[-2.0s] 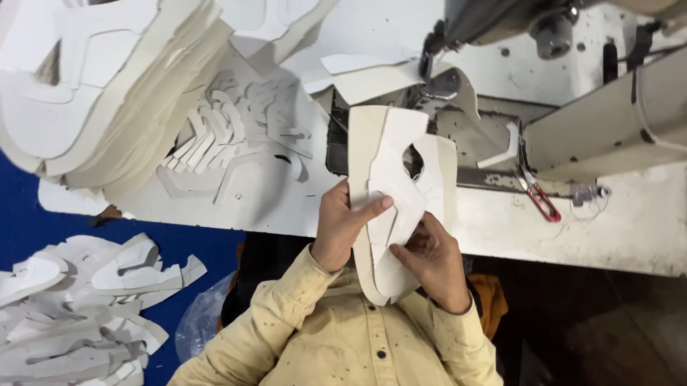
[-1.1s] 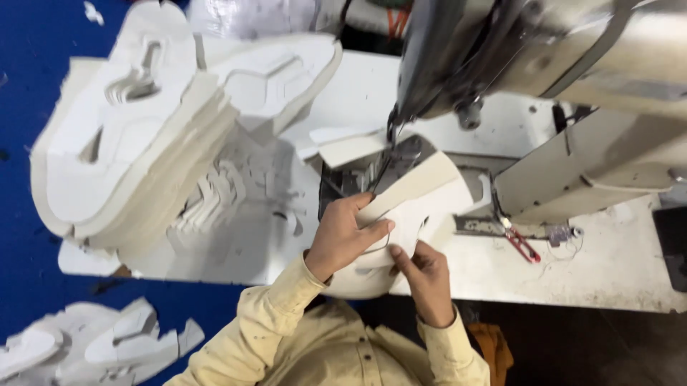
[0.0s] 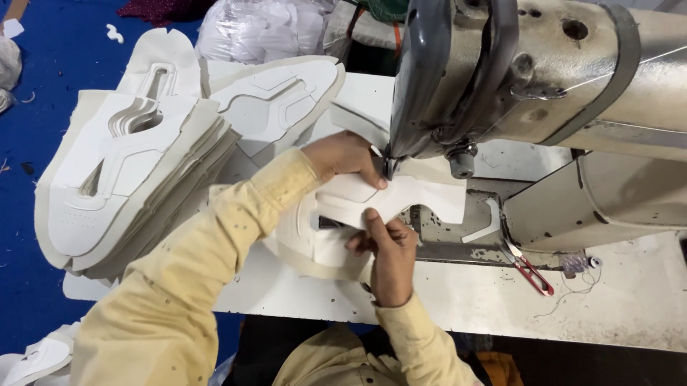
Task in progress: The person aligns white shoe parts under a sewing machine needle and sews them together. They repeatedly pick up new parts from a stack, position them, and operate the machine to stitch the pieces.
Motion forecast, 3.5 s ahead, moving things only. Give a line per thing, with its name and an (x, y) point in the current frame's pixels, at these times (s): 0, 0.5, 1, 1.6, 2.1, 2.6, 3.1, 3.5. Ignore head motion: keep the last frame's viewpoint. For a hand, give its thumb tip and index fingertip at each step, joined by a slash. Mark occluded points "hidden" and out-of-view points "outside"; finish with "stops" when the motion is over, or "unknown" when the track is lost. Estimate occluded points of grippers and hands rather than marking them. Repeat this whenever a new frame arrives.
white shoe upper with cream lining: (360, 214) (359, 207) (355, 221) (361, 221) (369, 228) (380, 232) (401, 206) (401, 206)
white shoe upper with cream lining: (357, 121) (357, 121) (357, 121) (357, 121) (357, 121) (357, 121) (357, 121) (303, 170)
left hand: (378, 187)/(386, 171) (377, 181)/(376, 145) (380, 189)/(362, 159) (376, 179)/(367, 148) (378, 187)/(384, 151) (377, 189)/(379, 160) (279, 176)/(273, 161) (306, 165)/(302, 149)
right hand: (373, 213)/(360, 223) (373, 206)/(364, 219) (392, 194)/(384, 216) (405, 300)/(406, 258) (363, 326)/(373, 285) (388, 322)/(391, 284) (386, 303)/(390, 282) (375, 300)/(376, 280)

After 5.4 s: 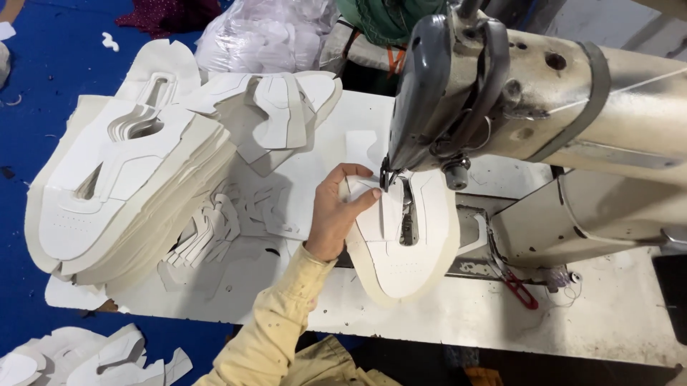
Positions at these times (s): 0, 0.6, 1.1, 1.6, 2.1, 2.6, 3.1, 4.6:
white shoe upper with cream lining: (399, 220) (400, 221) (403, 218) (410, 222) (406, 222) (402, 216) (406, 215) (407, 194)
left hand: (379, 191)/(370, 174) (382, 191)/(374, 175) (383, 199)/(366, 176) (379, 205)/(371, 188) (377, 199)/(370, 177) (381, 210)/(371, 189) (376, 214)/(366, 190) (374, 190)/(363, 159)

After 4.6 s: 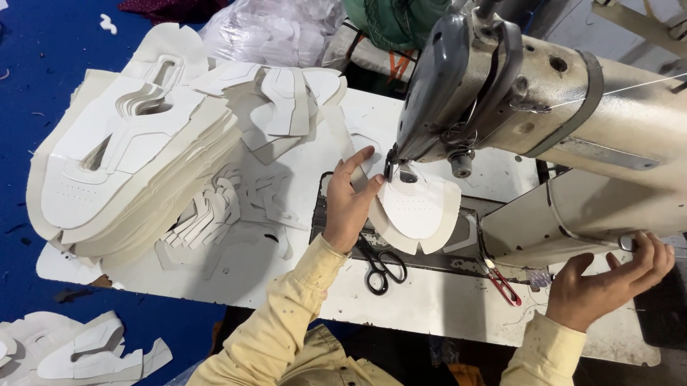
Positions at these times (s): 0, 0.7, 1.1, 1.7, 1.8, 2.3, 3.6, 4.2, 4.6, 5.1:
white shoe upper with cream lining: (408, 188) (368, 185) (354, 198) (370, 188) (371, 190) (376, 214) (379, 215) (379, 215) (379, 215) (390, 219)
left hand: (382, 178)/(373, 149) (378, 209)/(364, 176) (379, 243)/(365, 200) (332, 174)/(329, 165) (337, 191)/(334, 179) (362, 259)/(359, 252) (324, 188)/(312, 179) (315, 197)/(311, 178) (346, 218)/(348, 209) (378, 223)/(375, 209)
right hand: (592, 261)/(633, 236) (605, 261)/(647, 234) (599, 265)/(638, 234) (580, 261)/(624, 235) (580, 255)/(623, 235) (591, 265)/(647, 240) (430, 289)/(429, 282) (432, 289)/(431, 284) (431, 283)/(428, 277) (421, 247)/(413, 233)

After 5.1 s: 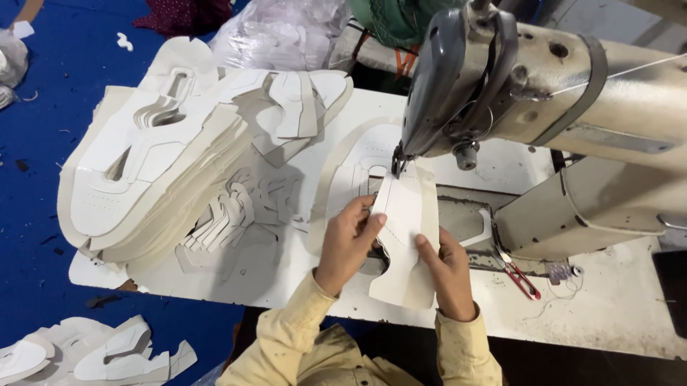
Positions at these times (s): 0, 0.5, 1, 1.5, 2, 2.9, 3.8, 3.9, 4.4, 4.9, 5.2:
white shoe upper with cream lining: (392, 209) (392, 199) (396, 181) (394, 169) (398, 171) (375, 145) (362, 185) (362, 185) (362, 185) (432, 188) (435, 198)
white shoe upper with cream lining: (137, 155) (137, 155) (137, 155) (137, 155) (137, 155) (137, 155) (210, 205) (296, 275) (416, 268) (425, 302) (412, 280)
left hand: (382, 215)/(379, 202) (383, 213)/(382, 196) (383, 185)/(384, 172) (387, 201)/(371, 172) (385, 195)/(375, 172) (277, 177)/(264, 162) (184, 262)/(162, 226) (245, 305)/(244, 276) (380, 245)/(378, 225) (364, 149)/(385, 154) (301, 221)/(305, 213)
right hand: (428, 237)/(419, 224) (421, 227)/(417, 221) (420, 200)/(417, 200) (406, 201)/(399, 202) (405, 189)/(431, 158) (440, 164)/(429, 155) (363, 307)/(347, 292) (380, 318)/(367, 289) (413, 298)/(432, 280) (428, 327)/(435, 310) (409, 306)/(415, 293)

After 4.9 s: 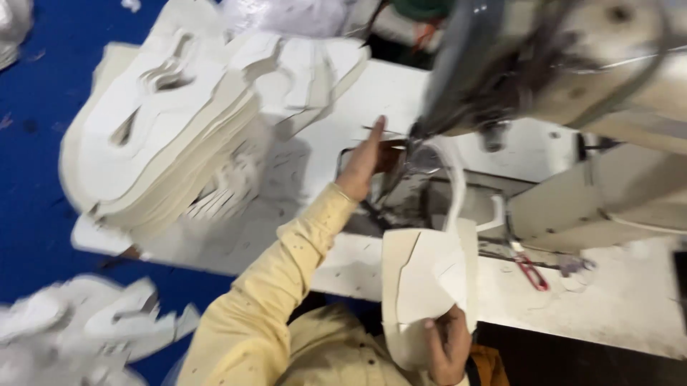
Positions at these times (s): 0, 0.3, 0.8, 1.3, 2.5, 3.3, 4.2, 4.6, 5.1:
white shoe upper with cream lining: (429, 289) (417, 267) (396, 247) (392, 247) (398, 251) (399, 249) (393, 245) (391, 250) (396, 251)
small white angled strip: hidden hidden hidden hidden (263, 221) (313, 178) (296, 250) (354, 239) (390, 244)
left hand: (378, 125)/(399, 132) (306, 198)/(310, 190) (303, 186)/(256, 174) (271, 159)/(252, 138) (271, 224)/(265, 208) (313, 195)/(315, 192) (298, 263)/(300, 243) (358, 271)/(360, 258) (389, 273)/(387, 262)
right hand: (431, 316)/(439, 299) (412, 293)/(420, 281) (391, 276)/(403, 260) (395, 275)/(406, 260) (398, 279)/(409, 262) (400, 279)/(408, 260) (396, 275)/(407, 243) stops

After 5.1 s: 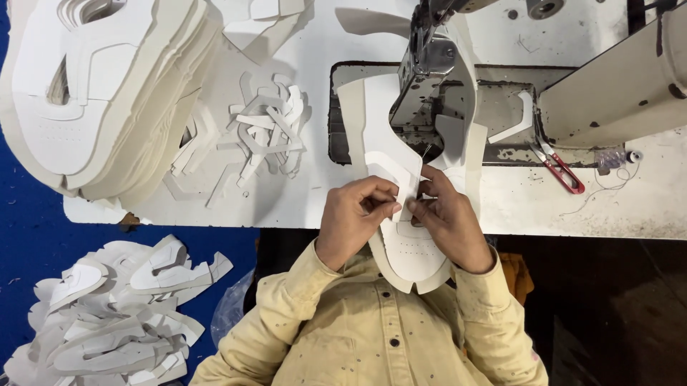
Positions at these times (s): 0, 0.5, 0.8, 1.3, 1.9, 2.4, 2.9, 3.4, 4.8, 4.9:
white shoe upper with cream lining: (406, 180) (405, 181) (403, 184) (394, 184) (393, 179) (421, 165) (393, 128) (381, 105) (385, 120) (390, 116)
small white angled strip: (397, 174) (398, 175) (395, 174) (391, 179) (392, 176) (397, 188) (393, 117) (385, 87) hidden hidden
left hand: (399, 206)/(395, 194) (399, 207)/(395, 194) (380, 199)/(366, 179) (376, 180)/(370, 156) (367, 174)/(371, 163) (408, 157)/(402, 134) (418, 97)/(417, 59) (409, 67)/(417, 31) (407, 51)/(395, 21) (406, 49)/(394, 20)
right hand: (411, 204)/(416, 169) (402, 223)/(415, 164) (399, 225)/(416, 169) (393, 229)/(411, 177) (391, 226)/(416, 175) (421, 189)/(413, 183) (414, 134)/(396, 145) (401, 96)/(386, 119) (442, 175)/(434, 150) (437, 189)/(440, 155)

